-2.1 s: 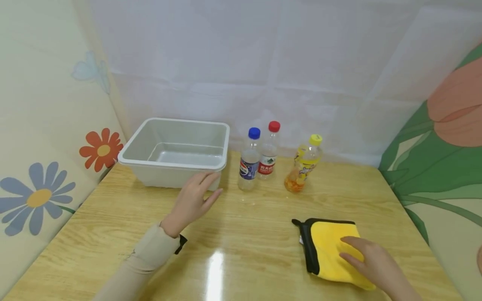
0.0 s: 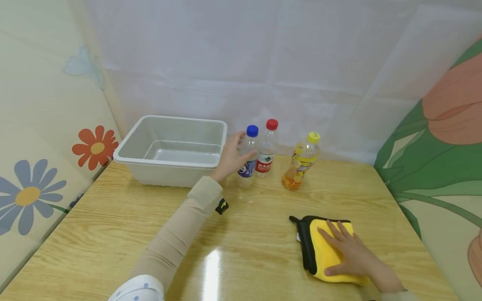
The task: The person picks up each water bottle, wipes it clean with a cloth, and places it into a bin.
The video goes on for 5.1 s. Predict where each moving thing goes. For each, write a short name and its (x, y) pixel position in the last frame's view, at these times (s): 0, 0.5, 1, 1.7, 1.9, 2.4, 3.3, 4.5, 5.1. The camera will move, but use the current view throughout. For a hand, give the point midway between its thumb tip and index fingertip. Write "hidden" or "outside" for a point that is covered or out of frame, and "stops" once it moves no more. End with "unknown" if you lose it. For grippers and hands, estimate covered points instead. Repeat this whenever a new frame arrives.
clear Pepsi bottle with blue cap: (248, 158) (250, 161) (250, 166) (249, 180) (248, 185) (247, 198) stops
left hand: (255, 141) (256, 142) (258, 147) (257, 164) (256, 170) (255, 184) (254, 191) stops

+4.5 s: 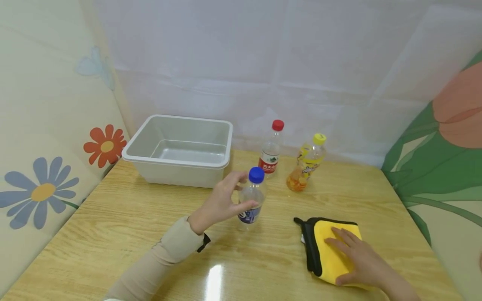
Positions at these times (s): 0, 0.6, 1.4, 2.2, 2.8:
yellow cloth with black trim: (335, 252) (334, 250) (331, 239) (324, 215) (317, 203)
right hand: (334, 262) (331, 254) (332, 239) (329, 219) (322, 212)

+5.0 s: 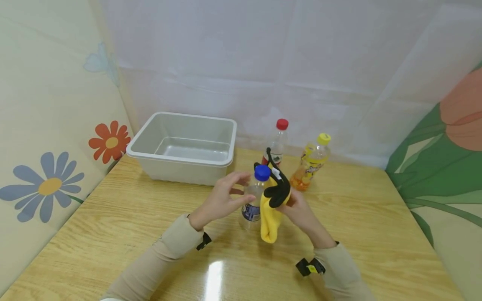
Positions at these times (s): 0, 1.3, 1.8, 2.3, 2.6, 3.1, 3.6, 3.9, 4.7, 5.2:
yellow cloth with black trim: (273, 199) (268, 217) (267, 220) (270, 216) (276, 208) (281, 195) (281, 192) (280, 193) (277, 200) (274, 208)
right hand: (274, 198) (272, 216) (269, 217) (274, 213) (280, 209) (285, 201) (286, 195) (288, 191) (283, 199) (279, 204)

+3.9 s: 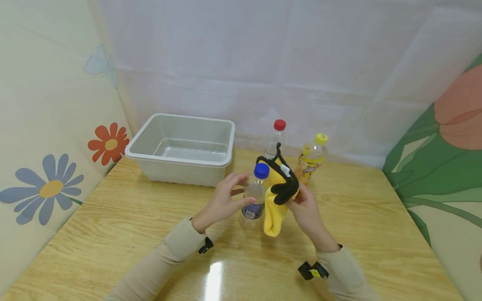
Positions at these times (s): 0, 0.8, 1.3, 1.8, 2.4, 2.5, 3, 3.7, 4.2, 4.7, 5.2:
yellow cloth with black trim: (278, 192) (275, 199) (272, 208) (270, 216) (271, 217) (272, 215) (282, 197) (282, 189) (280, 191) (279, 195) (275, 205)
right hand: (286, 190) (281, 198) (277, 204) (274, 209) (275, 209) (278, 208) (290, 197) (289, 190) (284, 192) (285, 197) (282, 205)

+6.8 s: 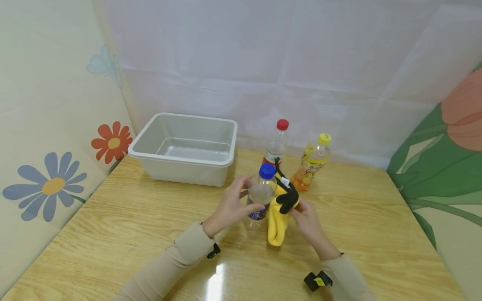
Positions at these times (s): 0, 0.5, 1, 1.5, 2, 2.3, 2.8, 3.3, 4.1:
yellow cloth with black trim: (281, 207) (286, 190) (286, 183) (283, 185) (282, 189) (281, 193) (279, 203) (275, 209) (278, 213)
right hand: (288, 204) (296, 193) (295, 186) (291, 187) (289, 190) (288, 195) (284, 202) (281, 206) (284, 207)

